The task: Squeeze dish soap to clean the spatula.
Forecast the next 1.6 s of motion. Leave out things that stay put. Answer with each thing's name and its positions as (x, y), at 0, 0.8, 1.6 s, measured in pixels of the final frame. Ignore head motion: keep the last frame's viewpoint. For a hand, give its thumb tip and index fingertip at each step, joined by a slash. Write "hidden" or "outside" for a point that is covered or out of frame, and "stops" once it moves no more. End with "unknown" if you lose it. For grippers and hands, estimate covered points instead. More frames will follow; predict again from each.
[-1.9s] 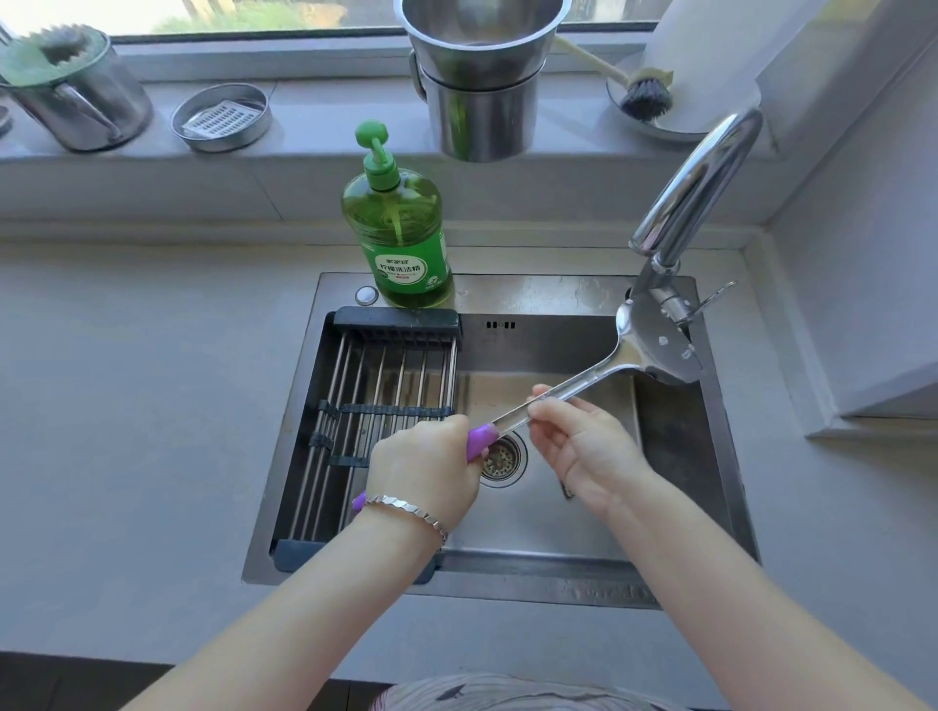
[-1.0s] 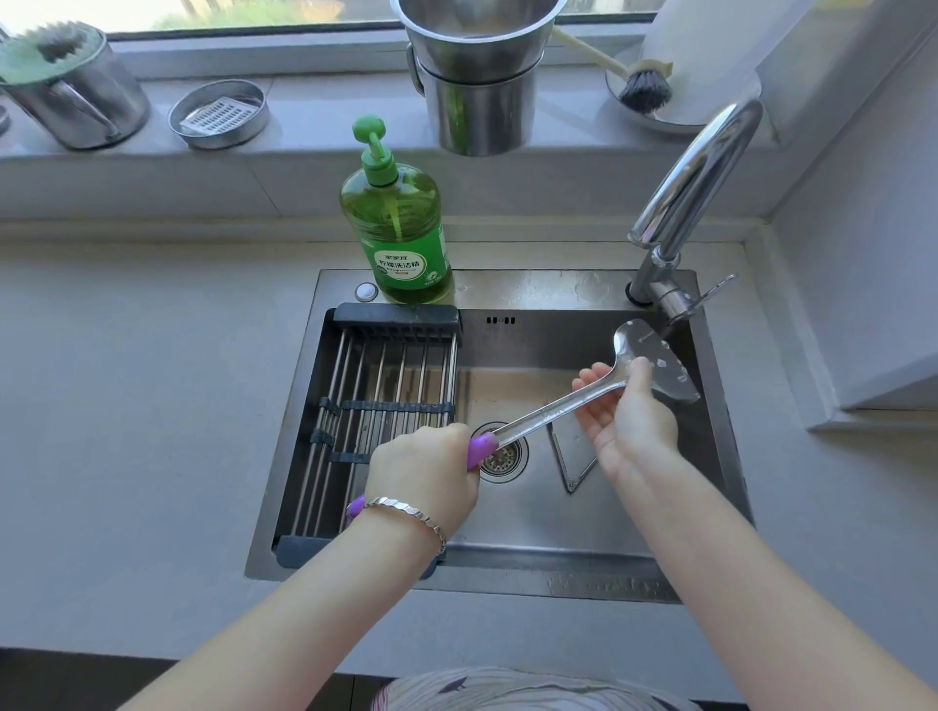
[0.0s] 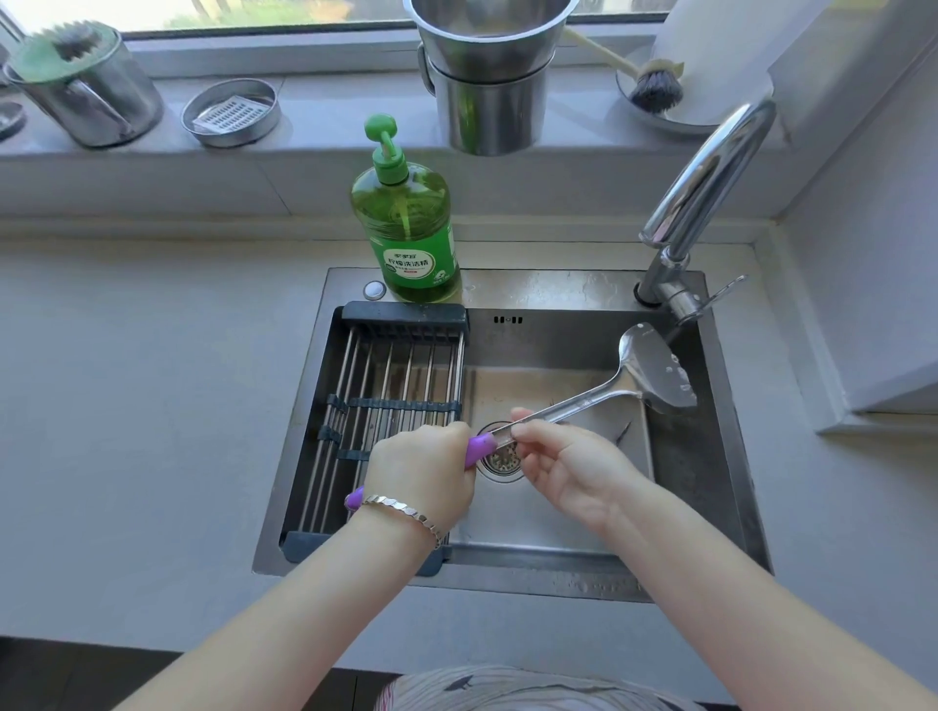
metal spatula with purple handle: (535, 419) (491, 407) (396, 344)
left hand: (478, 429)/(457, 434) (447, 321)/(482, 351) (365, 309)/(377, 304)
right hand: (503, 433)/(505, 416) (477, 403)/(466, 414) (366, 125)/(364, 147)

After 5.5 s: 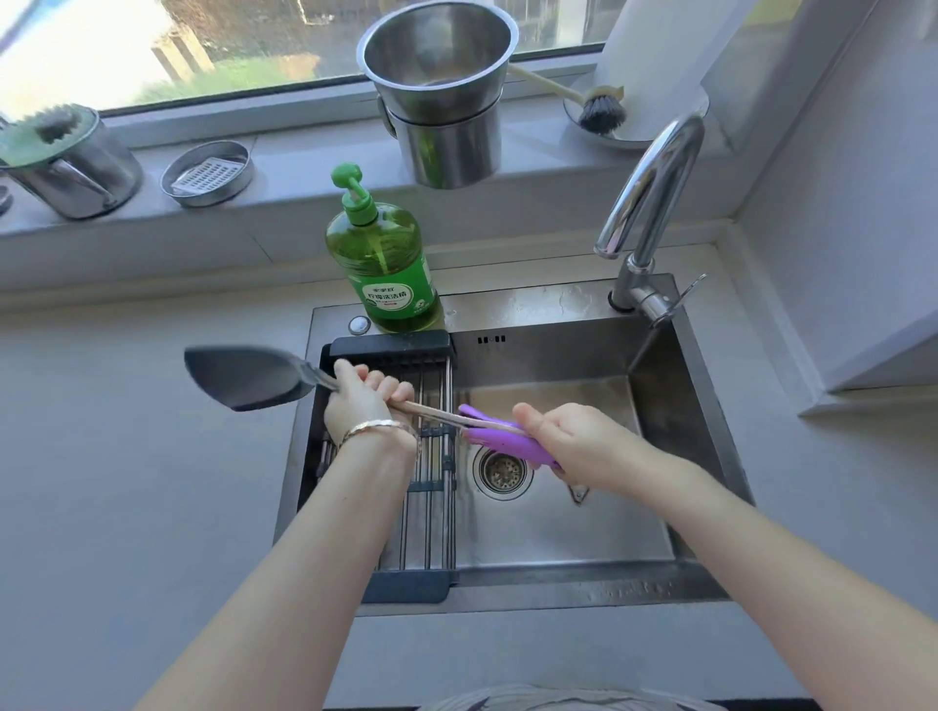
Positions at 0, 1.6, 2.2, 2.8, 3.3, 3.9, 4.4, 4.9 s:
metal spatula with purple handle: (388, 400) (393, 423) (402, 431) (419, 431) (433, 432) (415, 425) (422, 435) (432, 431)
left hand: (343, 365)/(359, 377) (327, 376)/(367, 419) (361, 439)/(384, 421) unknown
right hand: (509, 401)/(540, 461) (477, 447)/(520, 475) (519, 444)/(532, 393) unknown

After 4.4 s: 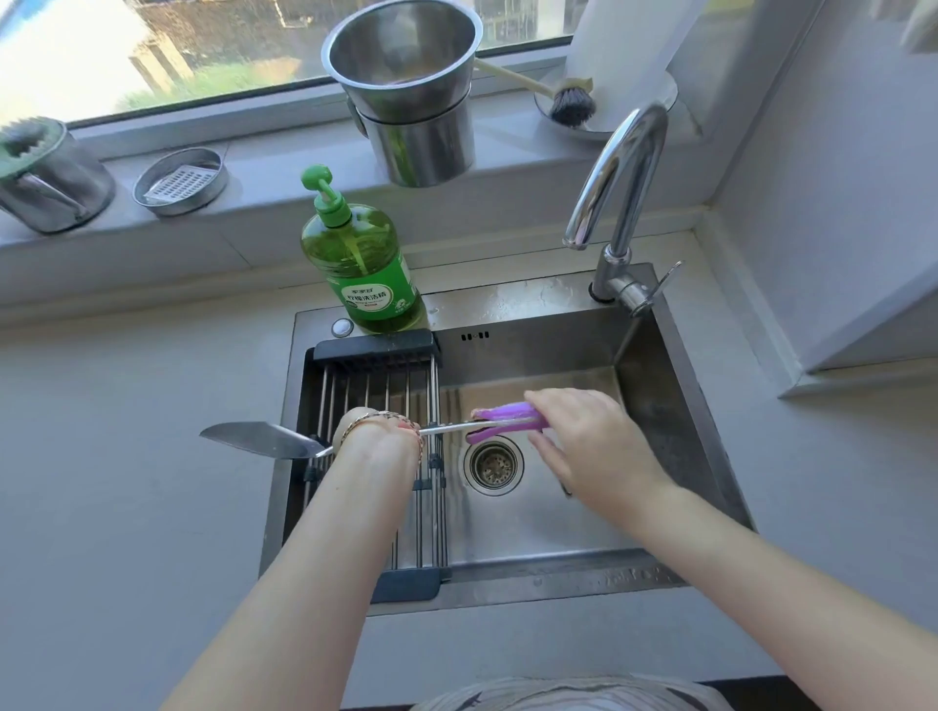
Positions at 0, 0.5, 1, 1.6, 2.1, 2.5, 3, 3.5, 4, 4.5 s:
metal spatula with purple handle: (403, 434) (411, 430) (432, 422) (408, 400) (411, 377) (411, 381) (424, 377) (482, 386) (492, 413) (485, 422)
left hand: (394, 420)/(389, 406) (487, 400)/(491, 412) (455, 465)/(439, 466) (379, 395)/(375, 398) (386, 381)/(379, 374) (392, 395)/(376, 389) (386, 408)/(377, 415) (446, 443)/(438, 452) (455, 462)/(449, 469) (462, 446)/(473, 490)
right hand: (528, 434)/(528, 404) (491, 438)/(517, 408) (525, 395)/(521, 403) (340, 186)/(351, 223) (308, 185)/(315, 205) (300, 187)/(307, 205) (396, 268)/(373, 294) (449, 445)/(453, 387) (490, 407)/(507, 373) (474, 457)/(470, 391)

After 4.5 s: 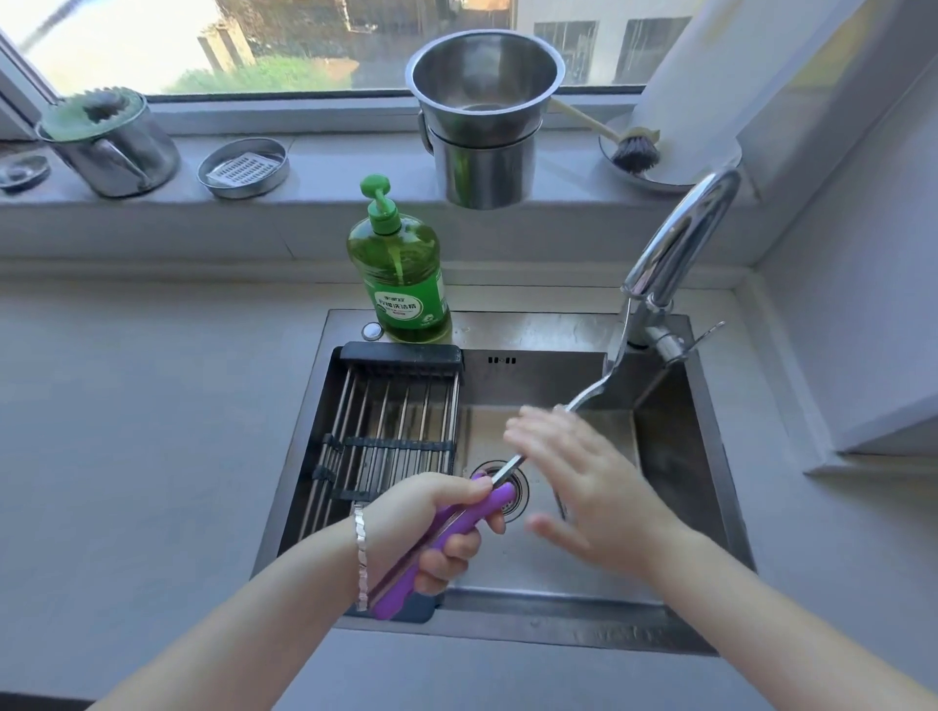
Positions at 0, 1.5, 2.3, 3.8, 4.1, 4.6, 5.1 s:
metal spatula with purple handle: (520, 457) (516, 432) (509, 468) (494, 529) (506, 507) (500, 507) (485, 482)
left hand: (494, 478)/(502, 527) (469, 473)/(440, 485) (467, 484)/(445, 493) (448, 527)/(421, 519) (459, 514)/(420, 517) (450, 525)/(435, 519) (438, 509)/(430, 508)
right hand: (507, 493)/(506, 422) (511, 454)/(516, 397) (582, 488)/(605, 424) (568, 531)/(584, 524) (601, 460)/(619, 477) (568, 580)/(568, 475) (594, 516)/(619, 469)

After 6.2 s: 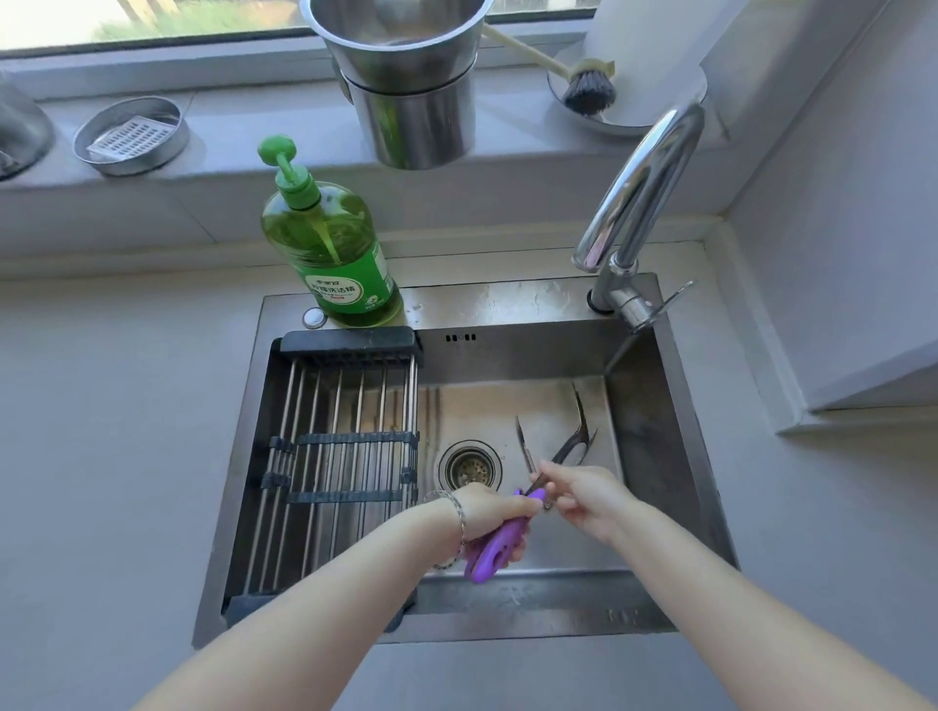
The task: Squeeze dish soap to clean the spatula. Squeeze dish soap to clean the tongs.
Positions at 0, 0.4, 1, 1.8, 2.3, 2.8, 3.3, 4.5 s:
metal spatula with purple handle: (539, 484) (543, 450) (528, 473) stops
steel tongs: (533, 457) (533, 457) (555, 460) (579, 473) (463, 351) (343, 374) (351, 356) (395, 367)
left hand: (545, 505)/(532, 527) (478, 464)/(471, 465) (482, 443)/(485, 442) (466, 452)/(471, 454) (478, 381)/(479, 411) (348, 376)/(330, 399) (350, 363)/(333, 381) (401, 365)/(383, 399)
right hand: (537, 469)/(538, 476) (532, 461)/(531, 465) (547, 484)/(542, 485) (580, 475)/(596, 480) (438, 422)/(428, 427) (345, 185)/(353, 228) (269, 154)/(271, 180) (390, 346)/(394, 333)

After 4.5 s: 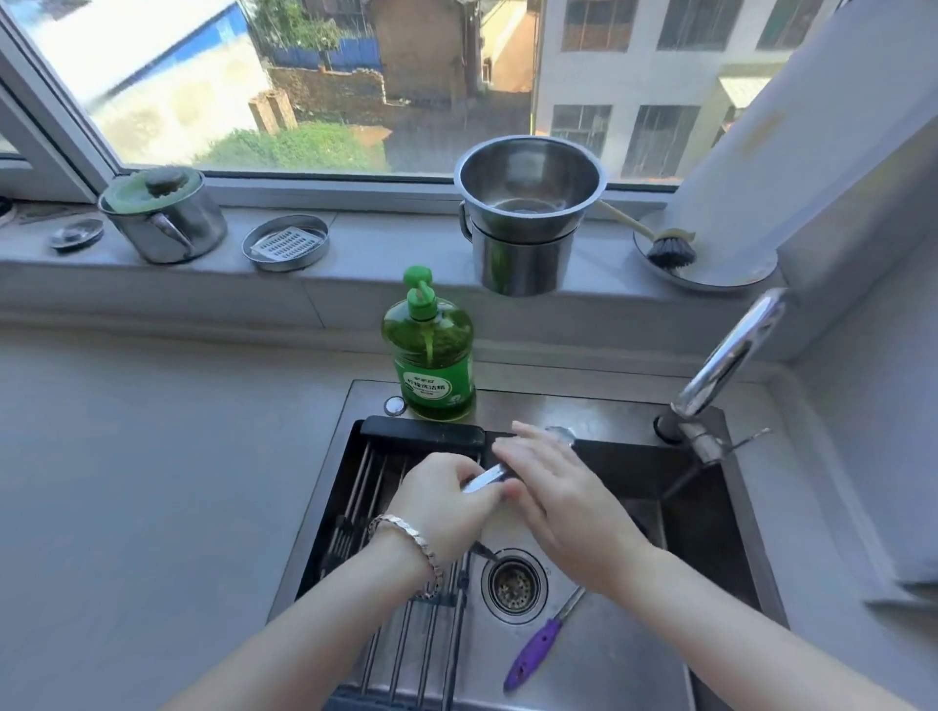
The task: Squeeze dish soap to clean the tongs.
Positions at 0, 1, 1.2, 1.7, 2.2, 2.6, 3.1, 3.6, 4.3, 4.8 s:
steel tongs: (495, 478) (576, 528) (579, 545) (578, 560) (600, 570) (623, 572) (607, 588) (594, 608) (591, 573) (566, 602)
left hand: (507, 479)/(486, 510) (576, 616)/(582, 571) (584, 617)/(581, 576) (559, 606)/(578, 597) (559, 595)/(566, 587) (554, 595)/(562, 601) (561, 584)/(568, 609) (561, 602)/(561, 611) (526, 589)/(526, 568) (490, 600)/(515, 567)
right hand: (505, 463)/(498, 446) (545, 663)/(536, 535) (547, 639)/(545, 518) (583, 596)/(571, 504) (625, 560)/(591, 538) (537, 632)/(524, 555) (579, 652)/(577, 526) (612, 649)/(595, 520) (616, 622)/(618, 530) (645, 625)/(633, 605)

